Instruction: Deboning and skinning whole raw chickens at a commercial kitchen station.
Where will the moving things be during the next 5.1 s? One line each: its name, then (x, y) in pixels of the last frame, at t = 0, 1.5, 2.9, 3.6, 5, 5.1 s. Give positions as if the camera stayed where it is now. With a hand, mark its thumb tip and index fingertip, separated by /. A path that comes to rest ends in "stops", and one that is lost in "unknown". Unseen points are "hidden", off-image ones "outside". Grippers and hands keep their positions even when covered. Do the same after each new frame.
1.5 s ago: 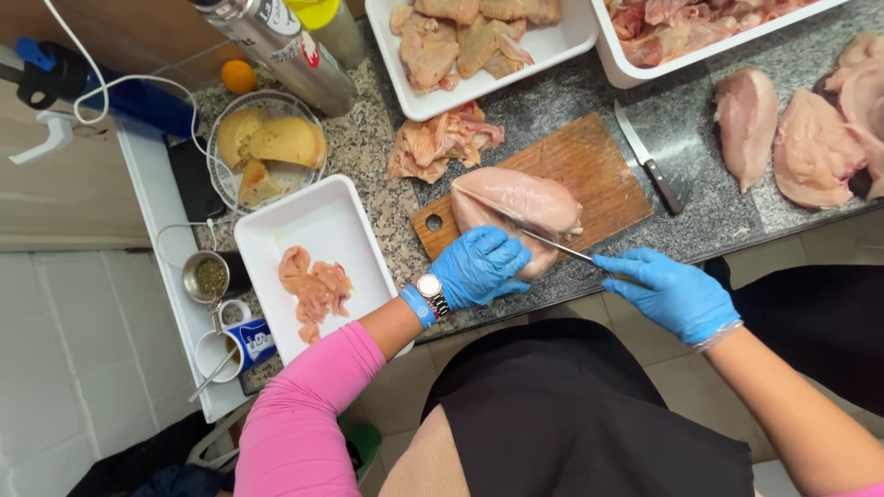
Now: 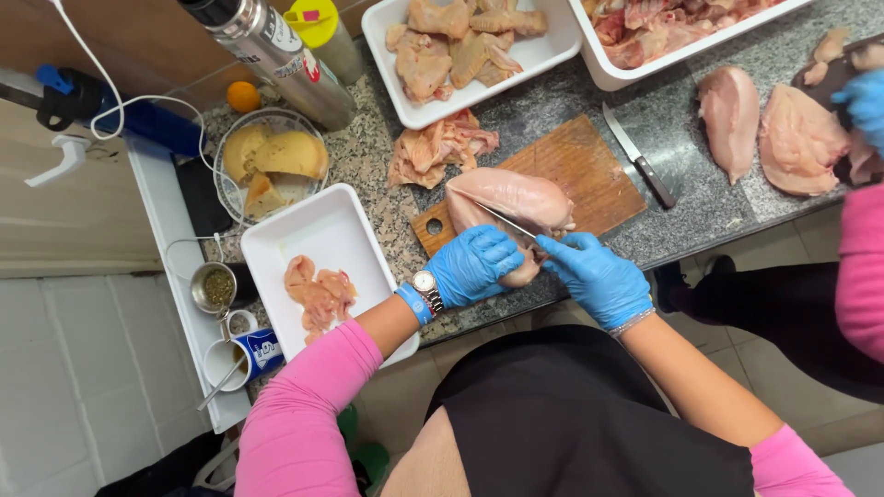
yellow-handled boning knife: (541, 239) (541, 242) (537, 259) (512, 246) (494, 248) (491, 248)
chicken breast fillet: (492, 237) (496, 250) (504, 255) (504, 253) (499, 257) (499, 259)
left hand: (502, 282)/(516, 259) (491, 218)/(448, 177) (483, 225)/(481, 187) (475, 220)/(465, 202) (462, 242)/(450, 233) (462, 242)/(452, 232)
right hand: (553, 267)/(543, 240) (556, 275)/(541, 243) (546, 283)/(541, 253) (530, 277)/(516, 245) (506, 274)/(495, 244) (504, 275)/(490, 245)

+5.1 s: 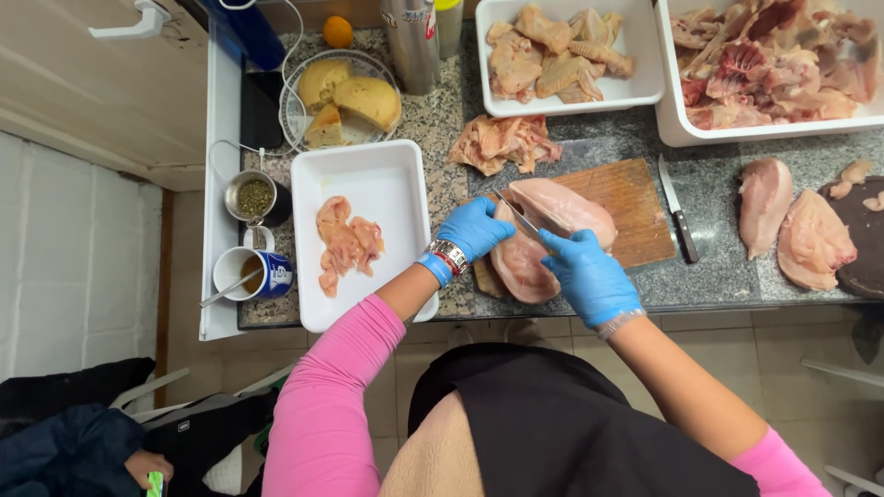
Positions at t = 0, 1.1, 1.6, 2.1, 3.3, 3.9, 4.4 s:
yellow-handled boning knife: (544, 237) (611, 309) (633, 337) (687, 364) (637, 257) (624, 250) (624, 244)
chicken breast bone frame: (550, 229) (568, 244) (568, 244) (571, 243) (578, 224) stops
chicken breast fillet: (522, 262) (507, 257) (764, 211) (721, 201) stops
chicken breast fillet: (569, 208) (584, 205) (584, 205) (627, 260) (587, 234) stops
left hand: (510, 228)/(499, 217) (532, 270)/(512, 253) (795, 206)/(808, 201) (573, 258)/(606, 275) (575, 225)/(568, 201) (574, 227)/(574, 207) (574, 224)/(576, 207)
right hand: (548, 265)/(543, 235) (624, 357)/(621, 319) (630, 380)/(641, 341) (670, 377)/(704, 354) (648, 307)/(643, 256) (665, 300)/(632, 248) (656, 289)/(631, 245)

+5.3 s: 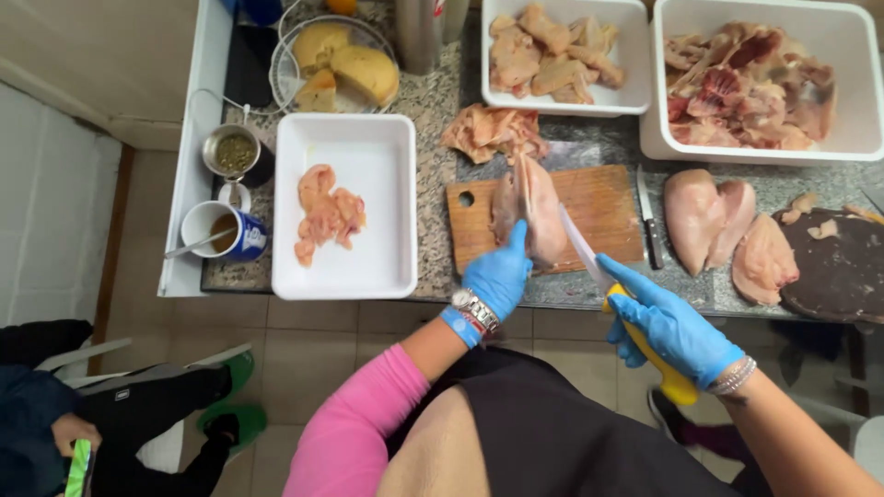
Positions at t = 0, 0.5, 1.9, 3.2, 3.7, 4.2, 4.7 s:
yellow-handled boning knife: (610, 287) (563, 272) (538, 287) (655, 308) (646, 257) (593, 243) (586, 218)
chicken breast bone frame: (514, 210) (522, 215) (518, 212) (521, 229) (562, 218) (541, 209) (536, 205)
chicken breast fillet: (543, 211) (541, 209) (538, 222) (531, 242) (568, 245) (513, 225) (526, 228)
left hand: (526, 267)/(517, 227) (540, 265)/(525, 181) (518, 273)/(535, 188) (551, 210)/(544, 207) (558, 243)/(555, 232) (539, 260)/(552, 240) (538, 257)/(552, 239)
right hand: (610, 296)/(601, 263) (553, 288)/(555, 253) (543, 337)/(540, 282) (642, 324)/(653, 306) (643, 292)/(652, 254) (611, 275)/(594, 244) (607, 230)/(583, 213)

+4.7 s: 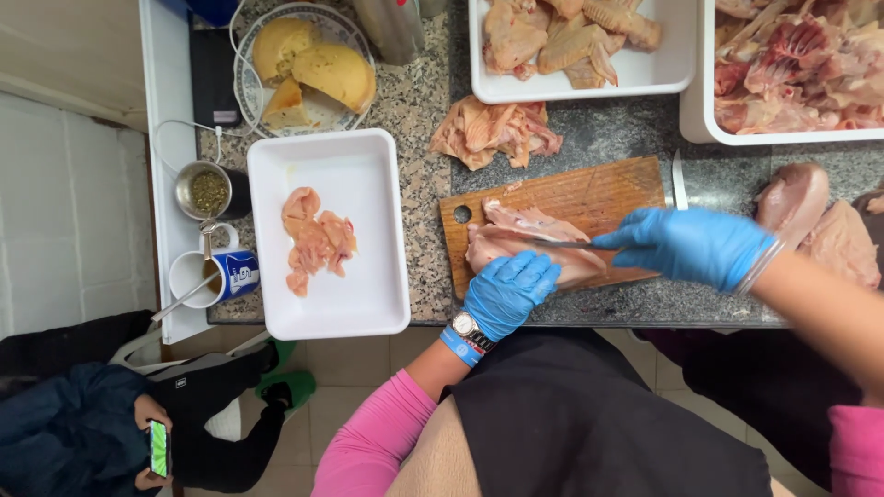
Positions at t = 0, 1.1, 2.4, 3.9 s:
yellow-handled boning knife: (597, 246) (576, 254) (616, 268) (695, 324)
chicken breast bone frame: (539, 225) (532, 230) (549, 230) (552, 245)
chicken breast fillet: (525, 258) (516, 261) (538, 265) (542, 280)
left hand: (541, 286)/(556, 268) (536, 284)/(553, 264) (532, 289)/(550, 277) (530, 294)/(541, 286)
right hand: (620, 264)/(593, 237) (614, 283)/(564, 247) (620, 287)/(605, 265) (724, 357)/(695, 317)

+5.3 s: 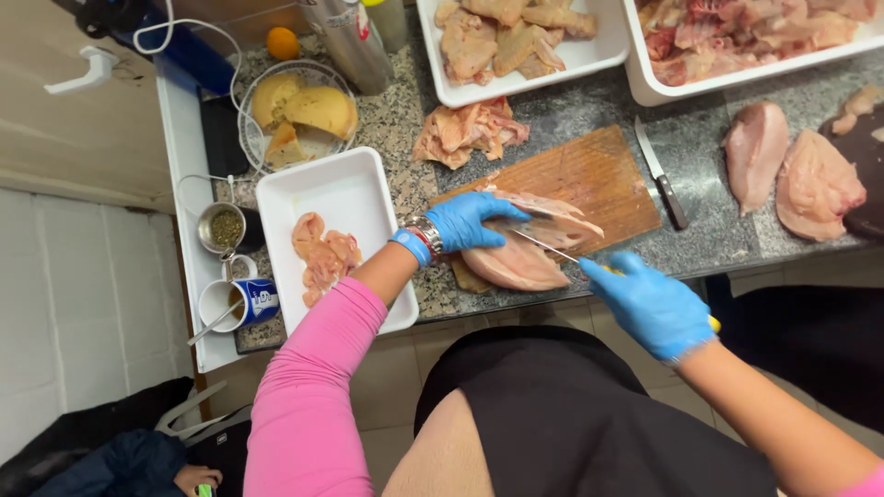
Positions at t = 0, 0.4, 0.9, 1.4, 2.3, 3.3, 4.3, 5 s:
yellow-handled boning knife: (583, 262) (600, 265) (589, 248) (569, 235) (599, 218) (619, 247) (611, 238) (608, 249)
chicken breast bone frame: (546, 217) (555, 208) (561, 203) (563, 198) (561, 180) stops
chicken breast fillet: (514, 262) (517, 255) (518, 251) (515, 251) (525, 262) (509, 202) (509, 202) (513, 211)
left hand: (502, 244)/(524, 216) (504, 240)/(535, 203) (506, 233)/(539, 194) (503, 230)/(542, 190) (486, 287)/(521, 248) (508, 293)/(501, 280) (531, 283)/(532, 284) (487, 199)/(478, 198)
right hand: (605, 300)/(584, 266) (610, 293)/(596, 262) (595, 278)/(586, 249) (588, 268)/(566, 235) (600, 251)/(595, 217) (618, 273)/(621, 241) (629, 275)/(611, 241) (614, 279)/(612, 243)

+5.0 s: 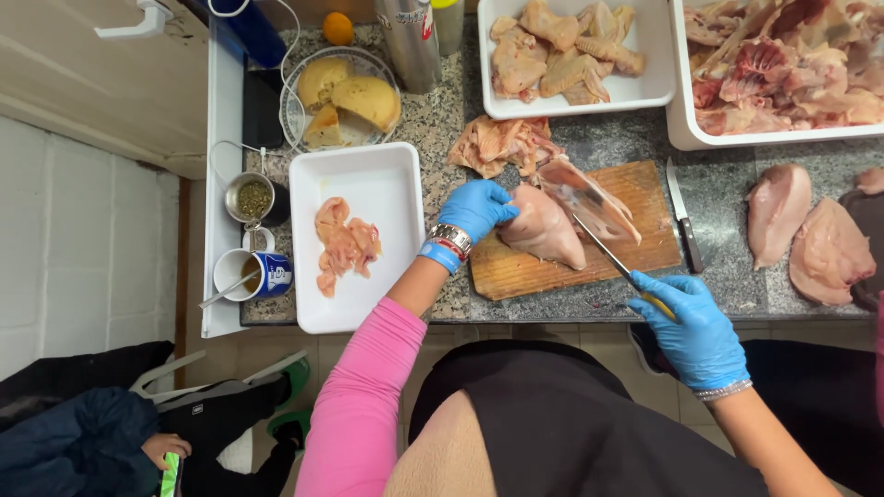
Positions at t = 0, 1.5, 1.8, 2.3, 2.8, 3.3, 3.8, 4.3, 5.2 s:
yellow-handled boning knife: (633, 279) (573, 316) (623, 320) (681, 332) (806, 359) (673, 314) (629, 263) (578, 268) (707, 293)
chicken breast bone frame: (587, 200) (587, 200) (587, 200) (587, 200) (587, 200) (591, 214) (603, 216) (593, 215) hidden
chicken breast fillet: (540, 228) (535, 232) (535, 232) (560, 238) (723, 245) (739, 216) stops
left hand: (517, 212)/(507, 209) (491, 147)/(488, 146) (466, 136)/(461, 138) (529, 251)/(554, 209) (755, 205)/(807, 202) (561, 210)/(552, 198) (563, 255)/(553, 241) (555, 236)/(544, 232) (574, 236)/(567, 224)
right hand: (634, 308)/(638, 273) (567, 332)/(569, 303) (615, 336)/(617, 298) (674, 347)/(679, 306) (796, 377)/(822, 337) (666, 354)/(692, 301) (665, 306)/(628, 258) (584, 286)/(582, 258) (708, 323)/(717, 285)

